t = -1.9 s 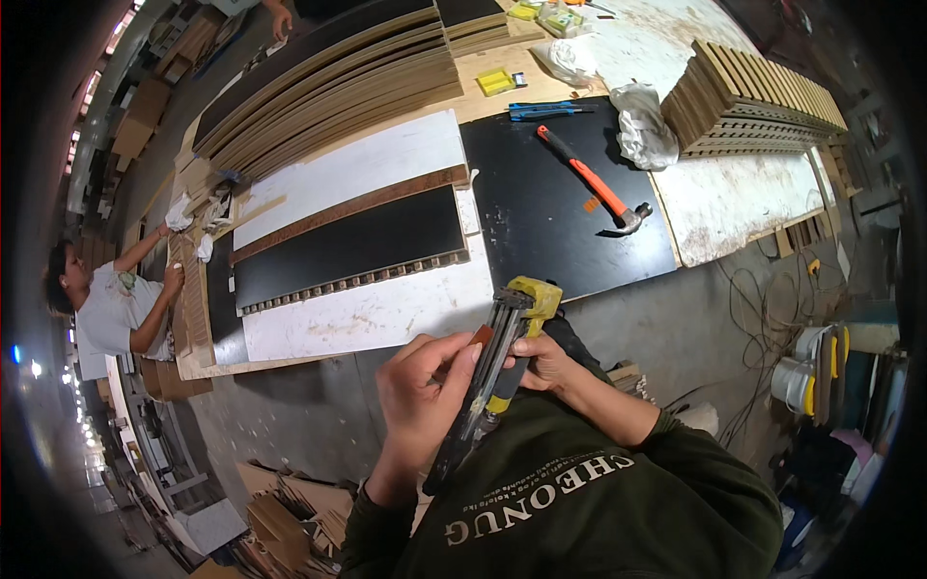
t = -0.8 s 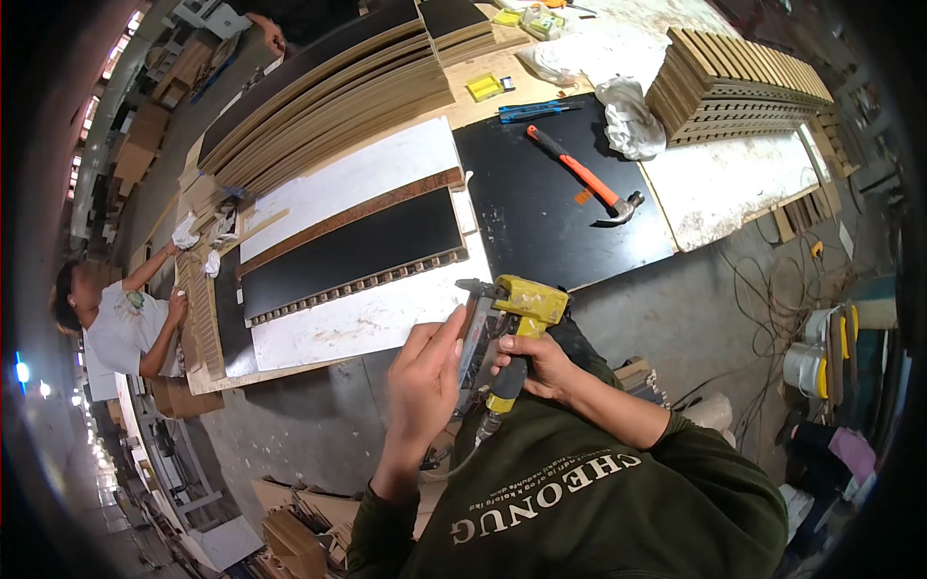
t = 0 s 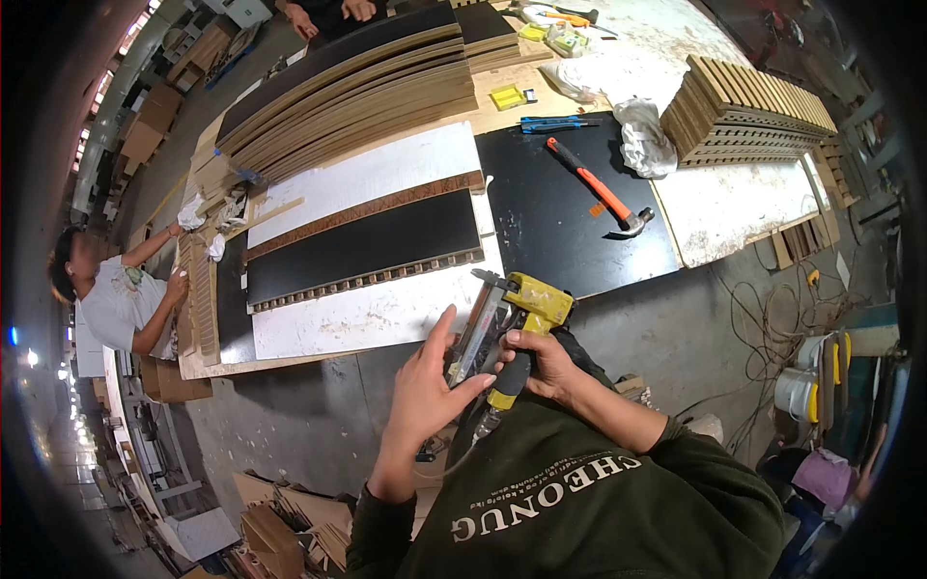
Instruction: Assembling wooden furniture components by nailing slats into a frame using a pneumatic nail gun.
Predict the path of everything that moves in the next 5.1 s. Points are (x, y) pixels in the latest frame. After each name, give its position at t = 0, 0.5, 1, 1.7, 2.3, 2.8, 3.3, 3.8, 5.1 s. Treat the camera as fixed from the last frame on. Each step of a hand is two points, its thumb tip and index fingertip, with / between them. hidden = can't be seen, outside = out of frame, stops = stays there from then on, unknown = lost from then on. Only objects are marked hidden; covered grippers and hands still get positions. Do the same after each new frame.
yellow pneumatic nail gun: (519, 324) (503, 325) (500, 327) (506, 329) (516, 326) (483, 306) (481, 279) (289, 343) (273, 345)
left hand: (482, 374)/(449, 309) (474, 347)/(429, 281) (474, 350)/(433, 283) (476, 367)/(440, 312) (360, 413)/(399, 361) (359, 384)/(399, 344) (490, 345)/(442, 299) (306, 374)/(300, 366) (272, 362)/(265, 347)
right hand: (509, 337)/(503, 333) (491, 343)/(490, 340) (491, 347)/(487, 339) (503, 347)/(501, 347) (506, 347)/(506, 342) (480, 333)/(478, 327) (480, 324)/(474, 304) (414, 291)/(419, 240) (414, 279)/(425, 252)

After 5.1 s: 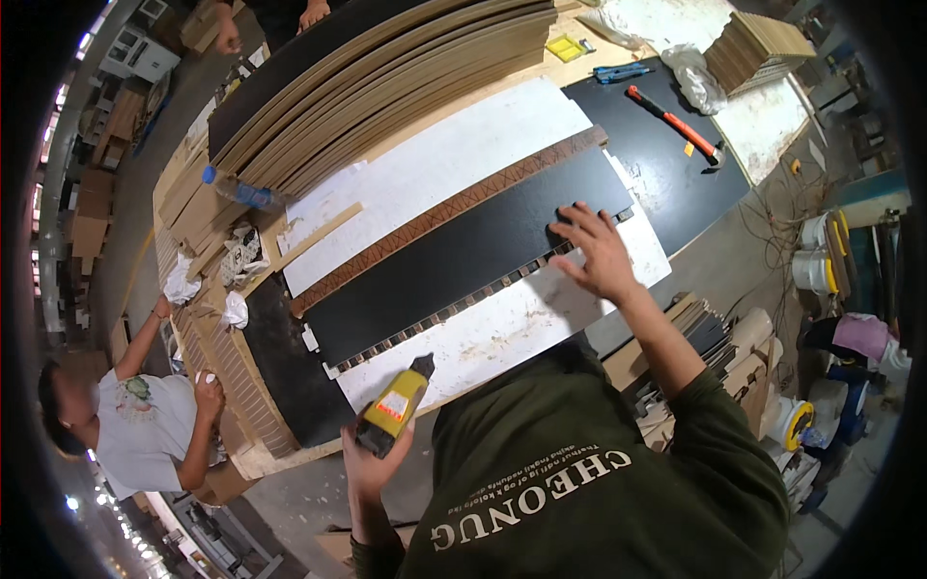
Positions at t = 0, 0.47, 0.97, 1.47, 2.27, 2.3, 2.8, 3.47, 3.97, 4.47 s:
yellow pneumatic nail gun: (394, 405) (407, 347) (420, 320) (418, 318) (423, 315) (425, 313) (441, 302) (453, 290) (461, 280) (473, 275)
left hand: (408, 427)/(381, 412) (420, 363)/(400, 360) (437, 336)/(425, 335) (435, 332)/(422, 328) (438, 331)/(424, 324) (440, 329)/(426, 322) (456, 318)/(440, 321) (470, 307)/(452, 303) (479, 299)/(459, 297) (487, 291)/(468, 284)
right hand: (559, 259)/(561, 226) (587, 231)/(588, 198) (613, 204)/(611, 181) (611, 203)/(609, 182) stops

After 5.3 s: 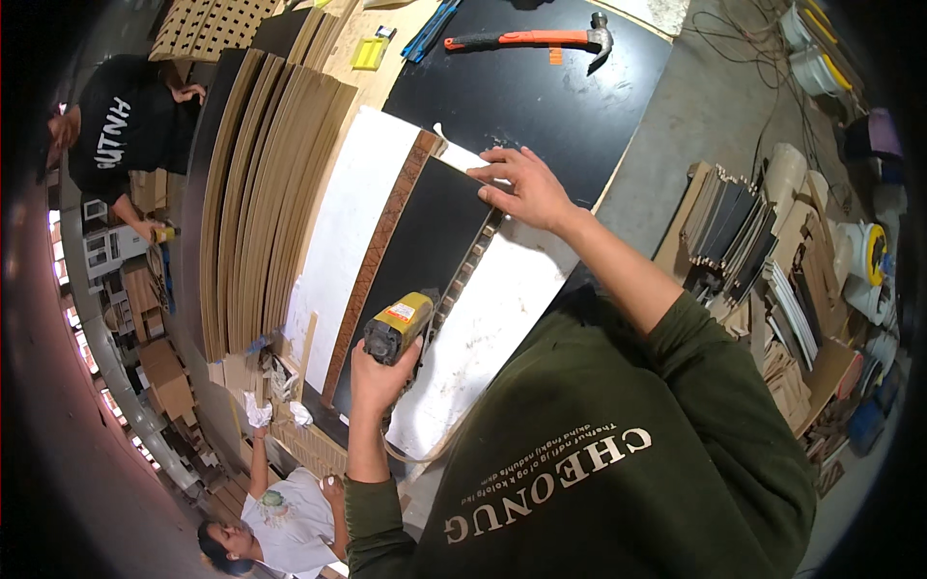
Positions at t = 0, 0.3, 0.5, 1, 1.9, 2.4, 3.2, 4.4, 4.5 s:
yellow pneumatic nail gun: (400, 329) (402, 320) (404, 315) (411, 299) (420, 276) (430, 261) (437, 242) (385, 332) (367, 393)
left hand: (416, 342)/(406, 339) (420, 334)/(411, 327) (422, 329)/(412, 321) (428, 315)/(417, 309) (435, 294)/(422, 290) (446, 281)/(430, 276) (455, 263)/(438, 262) (406, 343)/(396, 340) (388, 393)/(382, 390)
right hand: (484, 195)/(476, 176) (485, 197)/(473, 178) (485, 195)/(471, 179) (486, 193)/(469, 181) (486, 197)/(470, 184) (489, 200)/(470, 184) (531, 161)/(513, 142) (529, 182)/(515, 170) (501, 196)/(496, 181)

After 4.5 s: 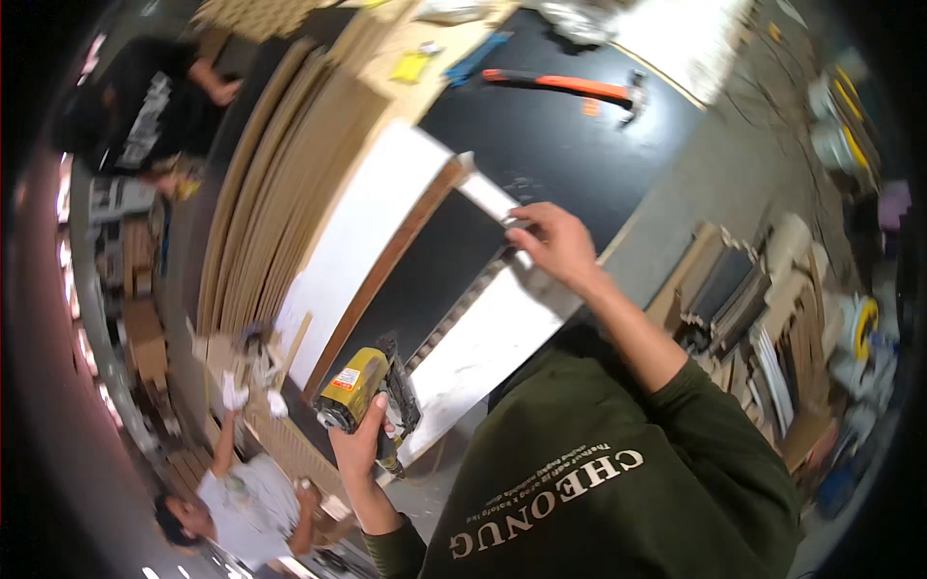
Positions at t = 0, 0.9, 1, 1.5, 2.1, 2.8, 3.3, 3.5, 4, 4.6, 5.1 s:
yellow pneumatic nail gun: (362, 392) (321, 412) (317, 402) (316, 411) stops
black-backed wooden slat panel: (417, 294) (417, 294) (417, 294) (417, 294) (425, 323) (439, 311) (444, 301) (444, 317) (410, 347) (429, 341) (430, 335)
left hand: (382, 396)/(375, 392) (335, 409)/(321, 412) (336, 405)/(320, 405) (363, 412)/(359, 414) (365, 408)/(363, 414) (364, 404)/(364, 412) (367, 400)/(366, 409) (364, 406)/(368, 415) (330, 441)/(343, 410) (369, 411)/(348, 403) (379, 396)/(354, 383)
right hand: (526, 232)/(525, 216) (413, 359)/(401, 318) (397, 412)/(376, 377) (493, 194)/(515, 173) (506, 177)/(523, 150) (529, 147)/(549, 137) (529, 143)/(558, 128) (554, 141)/(564, 132) (620, 155)/(572, 152) (531, 229)/(535, 194) (377, 418)/(359, 370)

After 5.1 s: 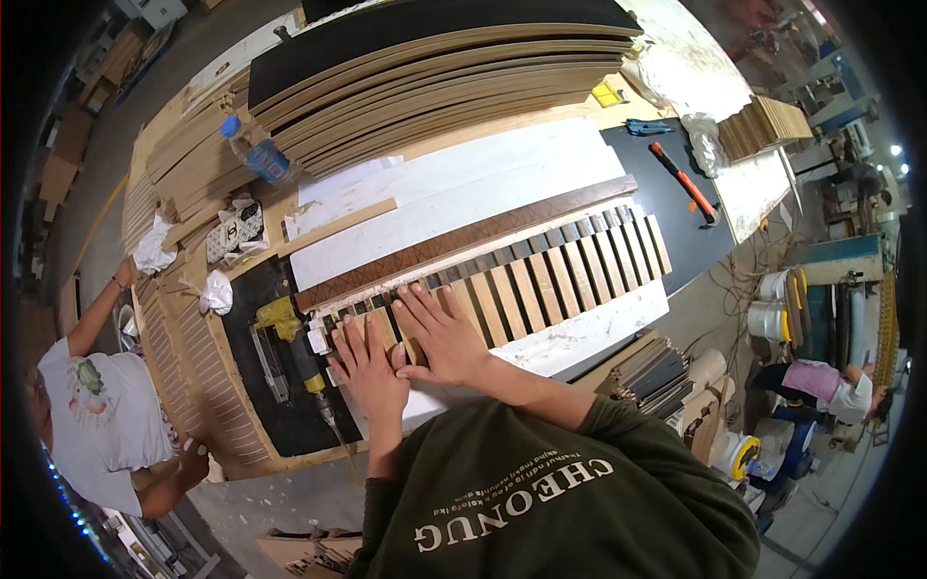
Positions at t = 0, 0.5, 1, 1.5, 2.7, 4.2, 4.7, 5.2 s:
left hand: (397, 346)/(368, 317) (399, 347)/(371, 319) (396, 348)/(367, 319) (389, 349)/(364, 319) (313, 358)/(289, 343) (313, 358)/(293, 342) stops
right hand: (400, 370)/(403, 302) (456, 352)/(459, 283) (470, 343)/(467, 285) (537, 302)/(564, 242) (672, 232)/(680, 220) (512, 306)/(521, 280) (500, 313)/(505, 286) (475, 324)/(479, 297)

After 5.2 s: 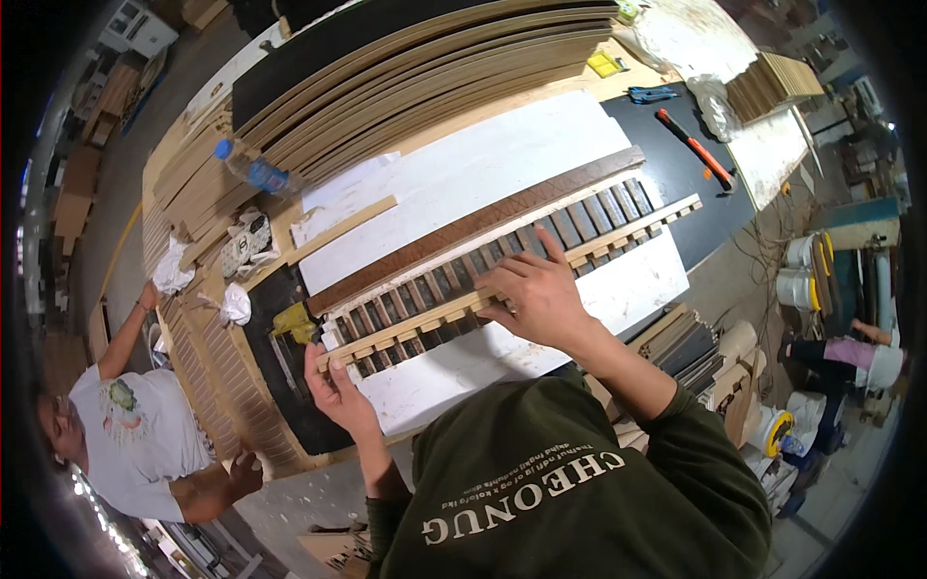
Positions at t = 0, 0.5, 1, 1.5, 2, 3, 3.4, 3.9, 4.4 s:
black-backed wooden slat panel: (504, 288) (498, 288) (484, 298) (477, 299) (505, 286) (518, 275) (520, 266) (516, 263) (531, 272)
left hand: (332, 361)/(313, 346) (350, 360)/(320, 344) (368, 359)/(338, 345) (359, 359)/(347, 335) (362, 358)/(343, 342) (348, 355)/(337, 340) (340, 358)/(327, 339) (330, 358)/(317, 340) (332, 371)/(322, 349)
right hand: (482, 315)/(483, 287) (451, 328)/(452, 296) (420, 343)/(421, 316) (371, 358)/(365, 338) (522, 327)/(537, 256) (555, 274)/(559, 245) (547, 277)/(554, 252) (542, 276)/(548, 249) (602, 278)/(608, 269)

